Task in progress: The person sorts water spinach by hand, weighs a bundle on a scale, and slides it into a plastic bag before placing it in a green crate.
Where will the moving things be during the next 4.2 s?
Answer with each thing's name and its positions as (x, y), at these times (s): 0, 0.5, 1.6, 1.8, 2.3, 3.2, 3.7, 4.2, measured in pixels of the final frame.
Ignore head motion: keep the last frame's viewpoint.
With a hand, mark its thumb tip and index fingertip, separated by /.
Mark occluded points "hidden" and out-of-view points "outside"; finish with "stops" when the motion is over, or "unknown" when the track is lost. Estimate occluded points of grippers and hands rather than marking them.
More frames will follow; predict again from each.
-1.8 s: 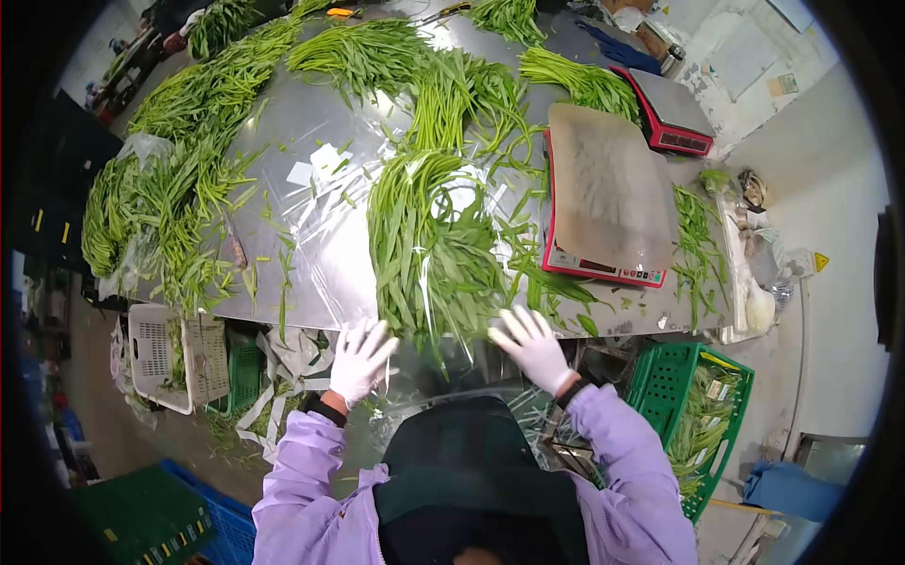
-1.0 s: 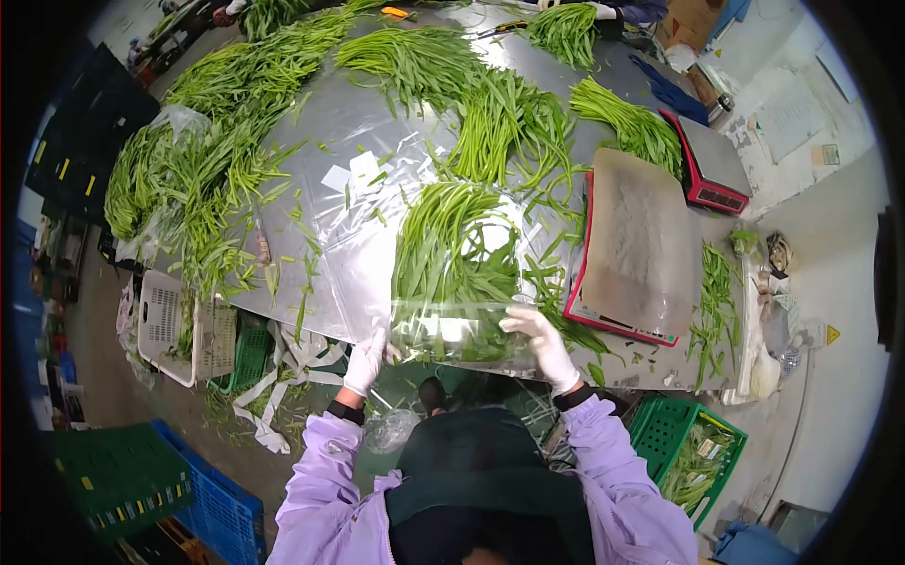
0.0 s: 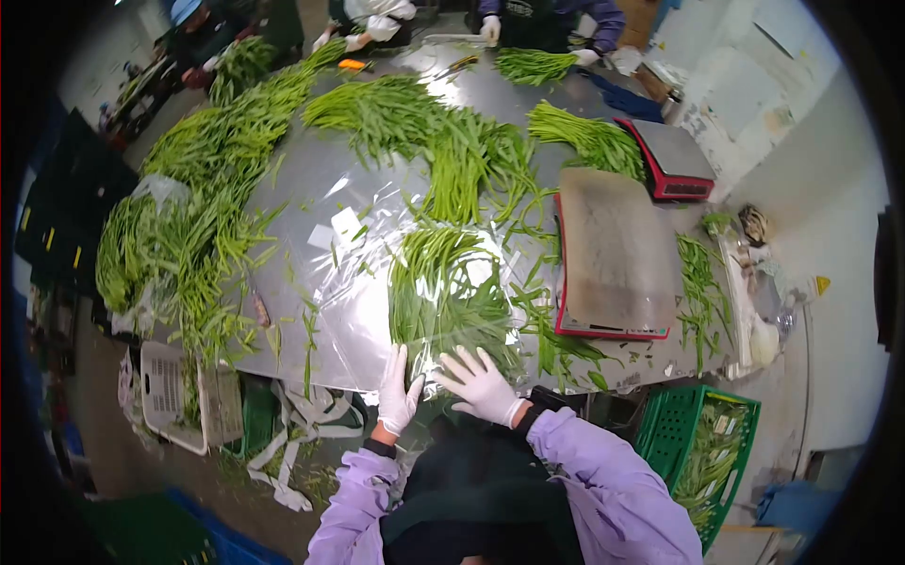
water spinach in clear plastic bag: (450, 304) (455, 327) (698, 545) (709, 545) (691, 536) (706, 538) (700, 543) (709, 522)
left hand: (423, 377)/(404, 347) (355, 371)/(368, 319) (746, 540)/(756, 533) (714, 523)/(723, 518) (661, 548)/(672, 556) (675, 543)/(672, 539) (708, 482)/(706, 476) (681, 543)/(678, 540)
right hand: (456, 402)/(438, 367) (443, 341)/(445, 331) outside/(654, 556) outside/(675, 564) (647, 547)/(649, 551) (695, 535)/(687, 545) (687, 559)/outside (693, 541)/(688, 543)

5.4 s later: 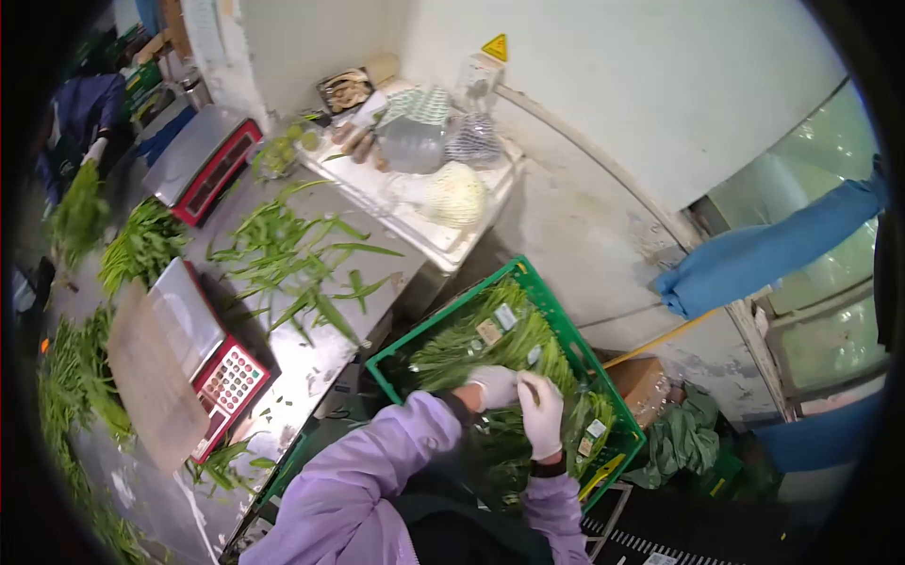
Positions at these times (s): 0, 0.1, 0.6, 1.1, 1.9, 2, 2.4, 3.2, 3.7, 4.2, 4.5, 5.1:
large bundle of water spinach: (93, 360) (93, 360) (93, 360) (93, 360) (90, 379) (89, 380) (59, 404) hidden (80, 457) (79, 456) (82, 459) (86, 455)
loose water spinach stalks: hidden hidden hidden hidden hidden hidden (69, 380) (112, 351) (110, 357) (75, 383) (75, 383) (62, 414)
left hand: (513, 390)/(509, 388) (519, 409)/(511, 408) (270, 503)/(273, 491) unknown
right hand: (524, 388)/(525, 378) (513, 374)/(511, 365) (397, 374)/(386, 365) (135, 525)/(126, 513) (105, 412)/(110, 384) (103, 415)/(107, 389) (87, 447)/(77, 421) (129, 404)/(139, 396) (126, 392)/(128, 389) (113, 475)/(103, 464) (103, 451)/(107, 442) (94, 454)/(94, 449)

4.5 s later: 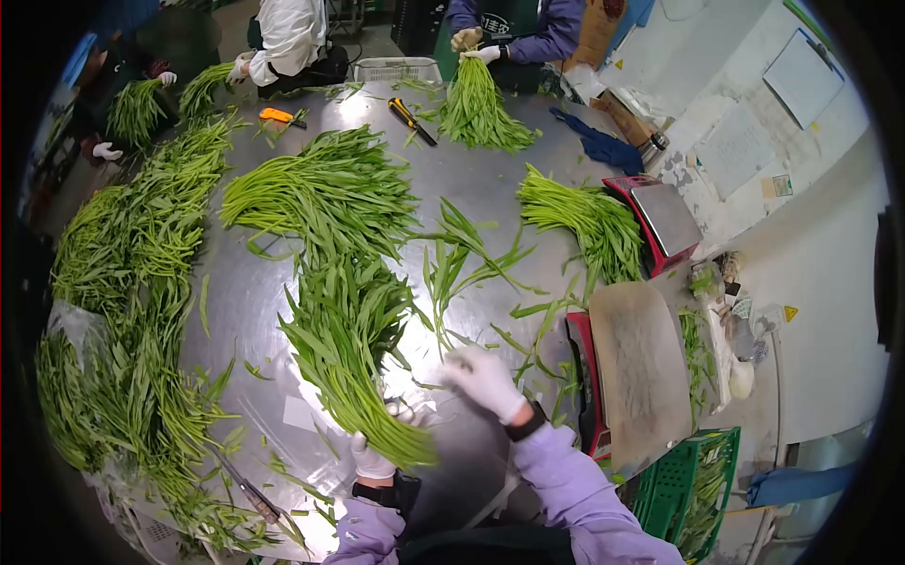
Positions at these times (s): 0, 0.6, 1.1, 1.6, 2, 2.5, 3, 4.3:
large bundle of water spinach: (346, 353) (352, 349) (348, 355) (345, 353) (350, 354) (380, 368) (444, 445) (623, 385)
translucent brownish plastic sheet: (639, 373) (639, 373) (639, 373) (639, 373) (639, 373) (639, 373) (648, 361) (611, 384)
loose water spinach stalks: (455, 261) (426, 282) hidden hidden hidden hidden hidden hidden
left hand: (358, 435)/(384, 390) (373, 433)/(403, 393) (349, 436)/(385, 393) (349, 430)/(394, 390) (349, 437)/(388, 399) (402, 429)/(414, 398) (494, 503)/(494, 468) (651, 423)/(656, 373)
right hand: (437, 383)/(441, 372) (441, 387)/(447, 380) (504, 295)/(517, 291) (429, 400)/(430, 395) (443, 301)/(443, 292) (435, 466)/(439, 421) (607, 412)/(633, 380) (697, 464)/(696, 447)

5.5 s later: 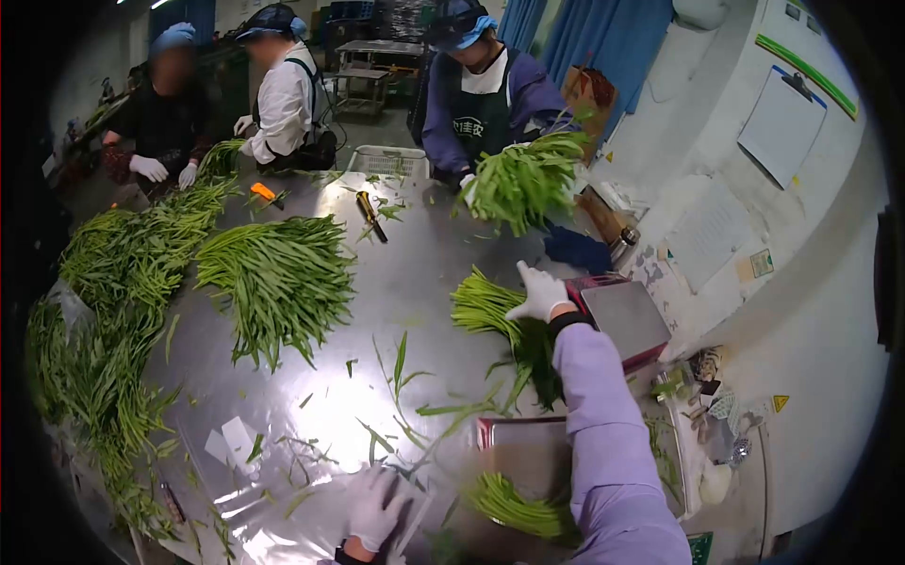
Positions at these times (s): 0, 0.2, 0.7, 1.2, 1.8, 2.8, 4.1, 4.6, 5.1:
bundle of water spinach: (516, 318) (516, 318) (518, 312) (514, 313) (418, 349) (416, 392) stops
small handful of water spinach: hidden hidden hidden hidden hidden (346, 416) (329, 385) (407, 548) (417, 558)
left hand: (405, 497)/(390, 474) (379, 450)/(353, 420) (445, 473)/(439, 450) (446, 514)/(447, 507) (419, 524)/(420, 509) (351, 421)/(342, 407) (318, 503)/(338, 482) outside outside
right hand: (510, 320)/(524, 261) (504, 337)/(502, 276) (513, 326)/(510, 280) (509, 325)/(506, 288) (420, 362)/(385, 326) outside/(504, 555) outside outside outside

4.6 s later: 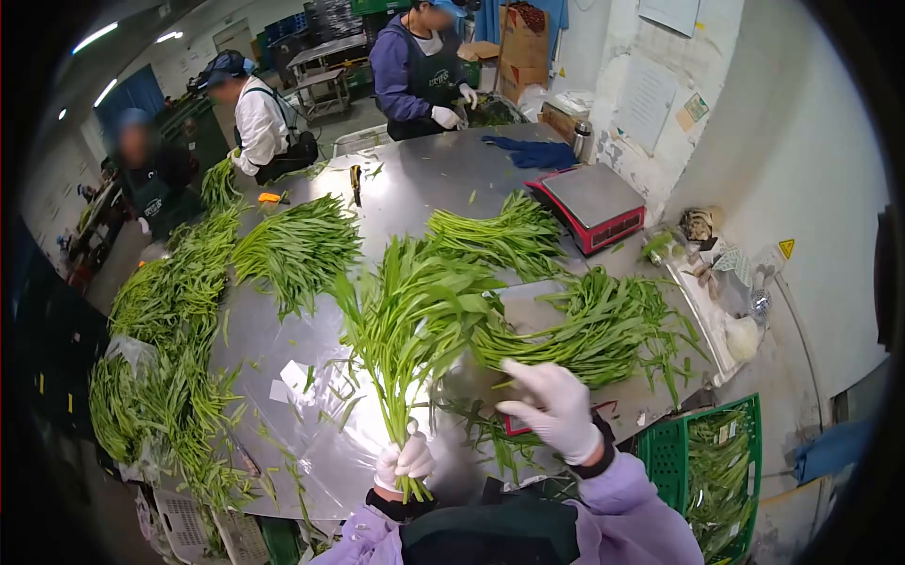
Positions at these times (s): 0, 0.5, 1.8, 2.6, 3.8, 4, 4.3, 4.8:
small handful of water spinach: (396, 353) (417, 381) (593, 332) hidden hidden hidden hidden hidden
left hand: (389, 448)/(410, 429) (406, 471)/(426, 458) (513, 358)/(543, 324) (515, 371)/(509, 300) (551, 379)/(561, 331) (547, 377)/(561, 332) (517, 360)/(511, 328) (405, 355)/(392, 354)
right hand: (503, 408)/(503, 373) (499, 385)/(502, 382) (594, 477)/(598, 461) (593, 473)/(591, 452) (591, 312)/(594, 307) (609, 299)/(610, 296) (685, 353)/(686, 348) (630, 458)/(634, 452)

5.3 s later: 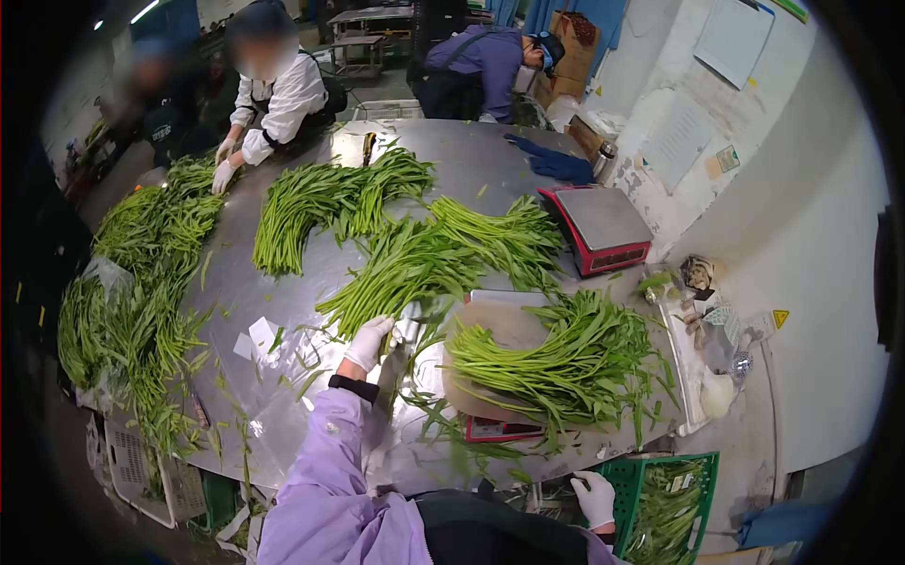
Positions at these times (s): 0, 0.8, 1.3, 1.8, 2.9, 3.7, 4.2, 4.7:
large bundle of water spinach: (559, 364) (559, 364) (559, 364) (570, 361) (585, 357) (572, 356) (576, 354) (526, 394)
translucent brownish plastic sheet: (523, 364) (523, 364) (523, 364) (521, 363) (527, 368) (518, 364) (515, 370) (460, 423)
left hand: (391, 319)/(398, 320) (500, 356)/(525, 350) (481, 368)/(490, 308) (526, 398)/(549, 339) (539, 406)/(552, 363) (549, 369)/(532, 340) (535, 388)/(531, 343) (474, 458)/(481, 429)
right hand: (575, 482)/(579, 477) (572, 486)/(577, 480) (618, 466)/(621, 452) (541, 434)/(545, 417) (561, 408)/(573, 359) (549, 404)/(556, 380) (560, 374)/(569, 353) (659, 404)/(660, 386)

